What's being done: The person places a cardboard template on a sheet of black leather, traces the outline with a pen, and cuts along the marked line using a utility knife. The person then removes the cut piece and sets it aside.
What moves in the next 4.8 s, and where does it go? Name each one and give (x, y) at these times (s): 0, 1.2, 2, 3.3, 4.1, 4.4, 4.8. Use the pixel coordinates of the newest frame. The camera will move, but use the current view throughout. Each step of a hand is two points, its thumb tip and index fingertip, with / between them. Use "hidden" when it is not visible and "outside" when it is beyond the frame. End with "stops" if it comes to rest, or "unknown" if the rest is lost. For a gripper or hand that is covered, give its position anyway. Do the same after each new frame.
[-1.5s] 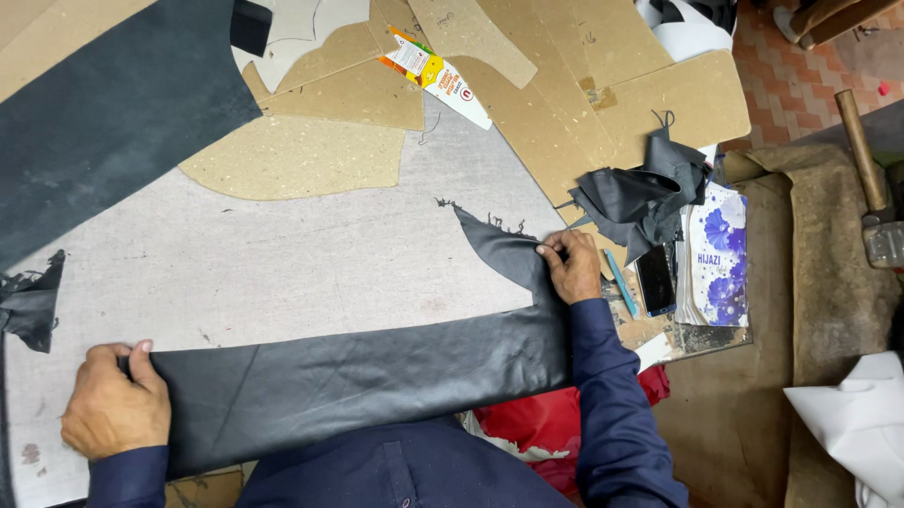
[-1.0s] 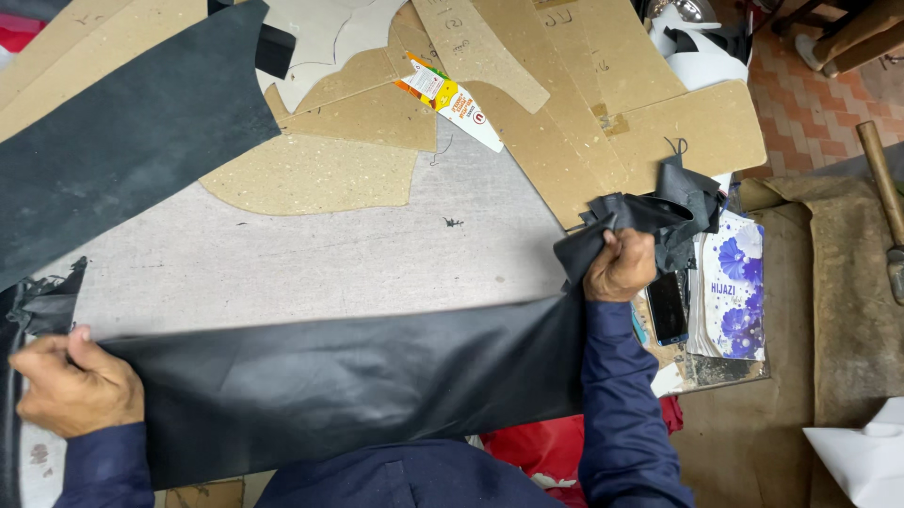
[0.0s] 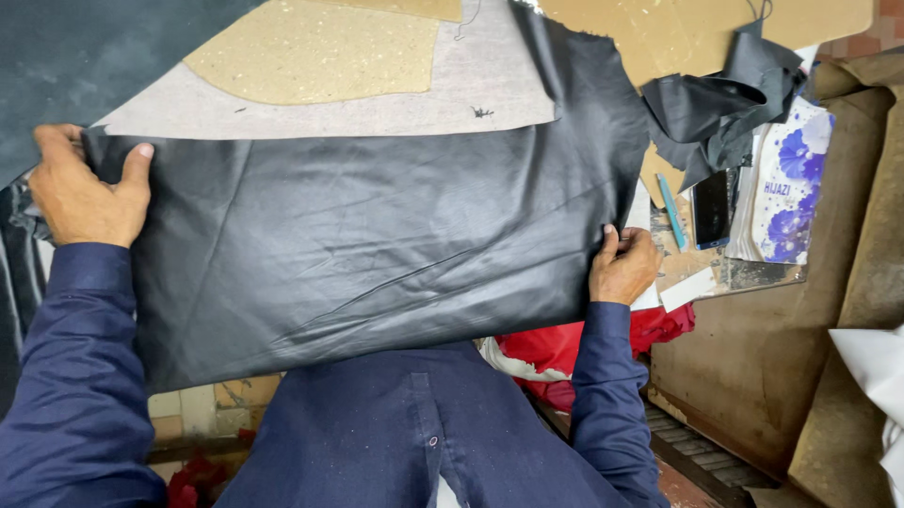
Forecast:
large black leather sheet: (374, 240) (368, 246) (367, 282) stops
L-shaped cardboard template with red tape: (734, 21) (734, 21) outside (484, 204) (459, 185) (453, 170) (448, 172)
left hand: (142, 153)/(86, 144) (337, 252)/(324, 201) (407, 216)/(376, 141) (114, 230)/(226, 158) (243, 263)/(218, 176) (232, 235)/(206, 169) (233, 235)/(218, 170)
right hand: (609, 229)/(624, 236) (331, 270)/(351, 188) outside (594, 412)/(594, 406) (542, 362)/(583, 301) (572, 352)/(634, 313) (598, 340)/(601, 315)

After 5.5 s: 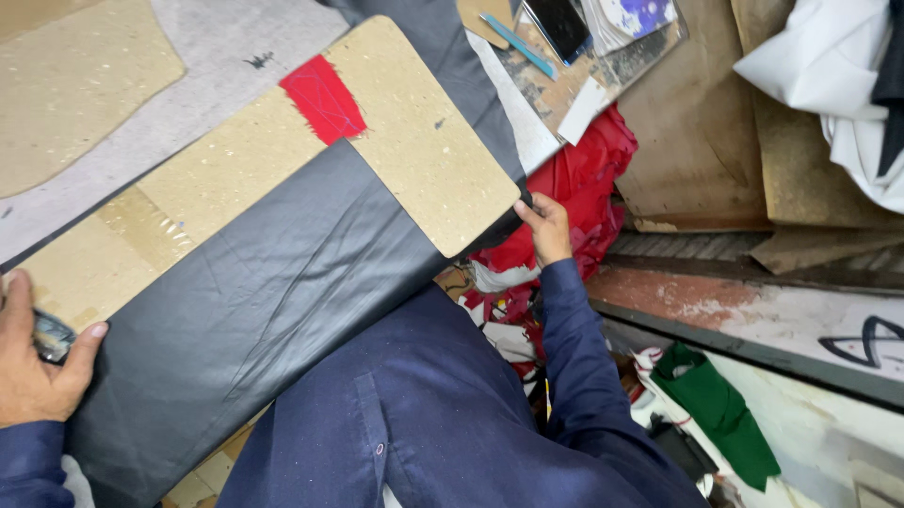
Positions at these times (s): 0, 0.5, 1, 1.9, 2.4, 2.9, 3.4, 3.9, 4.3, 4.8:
L-shaped cardboard template with red tape: (268, 134) (284, 130) (287, 130) (302, 117) (298, 121) (253, 135) (270, 122) (256, 130) (262, 130) (266, 131)
left hand: (100, 322)/(23, 288) (108, 326)/(30, 277) (103, 316)/(24, 269) (331, 454)/(343, 425) (349, 415)/(347, 412) (23, 352)/outside (54, 325)/(38, 327) (1, 345)/outside (29, 336)/(5, 325) (58, 333)/(24, 320)
right hand: (515, 198)/(514, 192) (485, 193)/(484, 162) (484, 194)/(485, 165) (406, 182)/(407, 178) (375, 192)/(373, 186) (187, 177)/(176, 166) (167, 188)/(158, 165) stops

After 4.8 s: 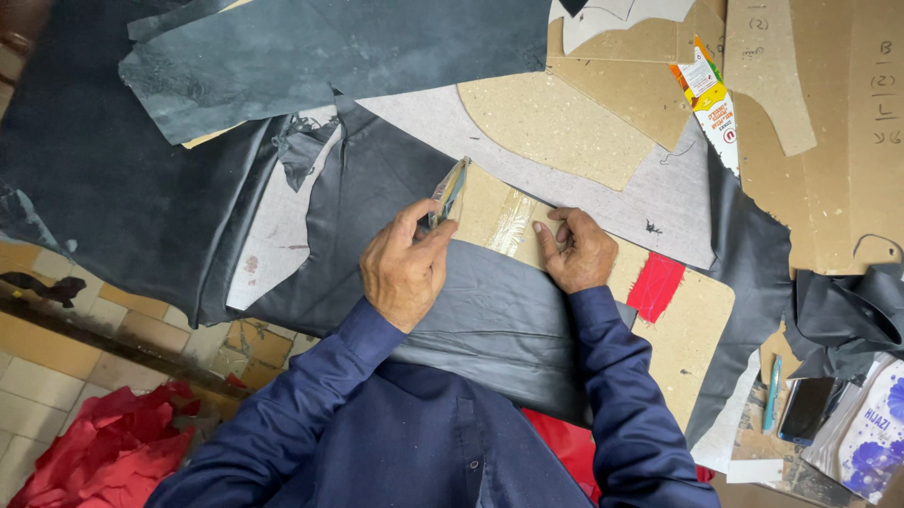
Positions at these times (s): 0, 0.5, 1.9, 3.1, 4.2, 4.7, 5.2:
left hand: (444, 241)/(453, 224) (456, 237)/(460, 226) (405, 339)/(400, 317) (410, 349)/(403, 328) (405, 345)/(399, 323) (411, 347)/(404, 325) (415, 350)/(409, 326)

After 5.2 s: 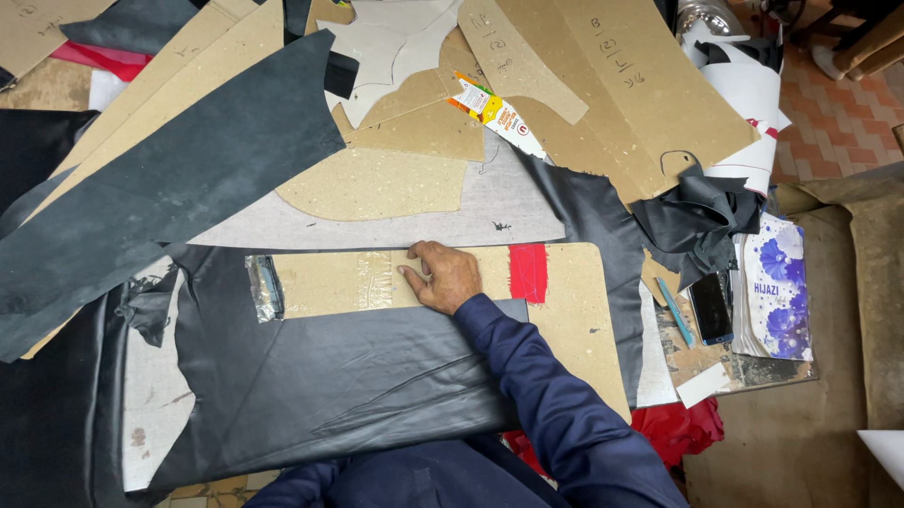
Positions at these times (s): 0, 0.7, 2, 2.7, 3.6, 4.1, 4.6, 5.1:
wide grey-blue leather panel: hidden hidden outside outside outside outside outside (406, 247)
long tapered grey-blue leather piece: (162, 183) (162, 183) (161, 153) (192, 212) stops
long tapered cardboard templates: (184, 78) (184, 78) (165, 45) (189, 68) stops
left hand: (365, 433)/(352, 414) (371, 422)/(358, 403) (155, 107)/(81, 59) (157, 19)/(136, 58) (131, 7)/(109, 19) outside outside (268, 221)/(297, 202)
right hand: (402, 269)/(412, 258) (403, 269)/(411, 258) (399, 265)/(406, 252) (407, 265)/(411, 253) outside outside outside (493, 179)/(425, 177)

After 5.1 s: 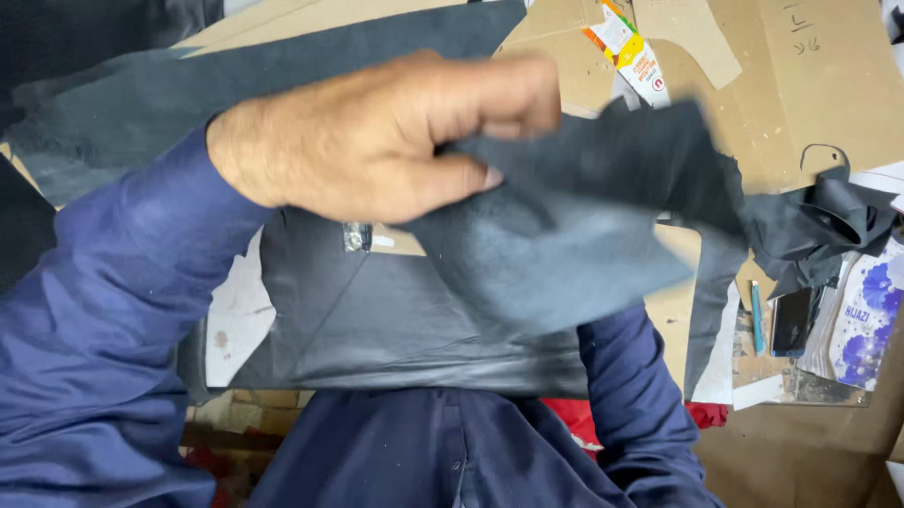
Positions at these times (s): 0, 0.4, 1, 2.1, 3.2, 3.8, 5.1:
wide grey-blue leather panel: (572, 226) (505, 293) (491, 298) (477, 325) (471, 324) (478, 317) (463, 332)
left hand: (461, 180)/(507, 167) (408, 342)/(437, 339) (391, 314)/(360, 287) (331, 333)/(299, 307) (322, 306)/(288, 269) (306, 280)/(294, 298) (300, 283)/(288, 293)
right hand: (655, 152)/(570, 131) (594, 301)/(578, 280) (565, 304)/(575, 269) (615, 338)/(619, 308) (620, 330)/(618, 305) (620, 327)/(618, 304) (614, 366)/(632, 343)

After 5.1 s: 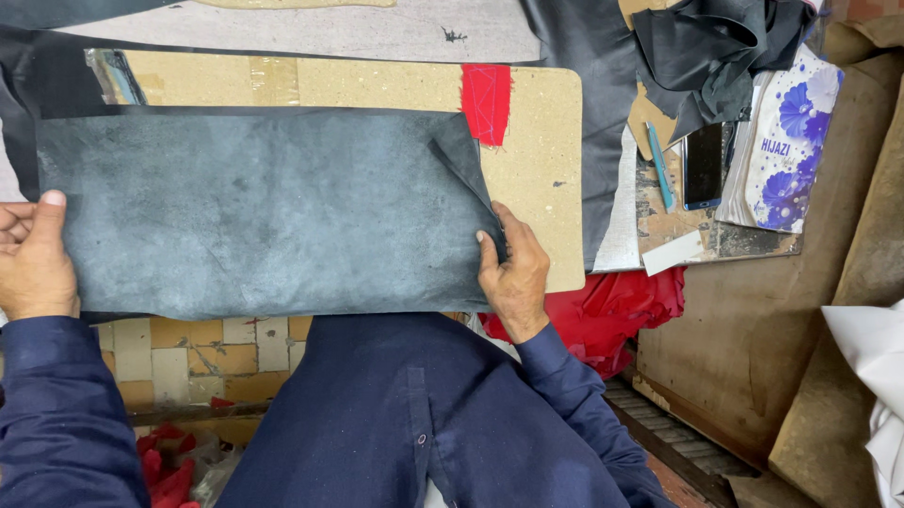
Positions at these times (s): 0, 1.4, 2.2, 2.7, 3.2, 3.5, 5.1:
wide grey-blue leather panel: (268, 212) (298, 216) (298, 215) (292, 214) (306, 213) (409, 212) hidden
left hand: (60, 186)/(45, 199) (71, 198)/(73, 199) (66, 200)/(65, 211) (75, 189)/(65, 207) (137, 193)/(91, 187) (363, 196)/(380, 179) unknown
right hand: (482, 235)/(495, 203) (497, 223)/(513, 197) (496, 220)/(512, 193) (494, 218)/(512, 190) (492, 214)/(512, 187) stops

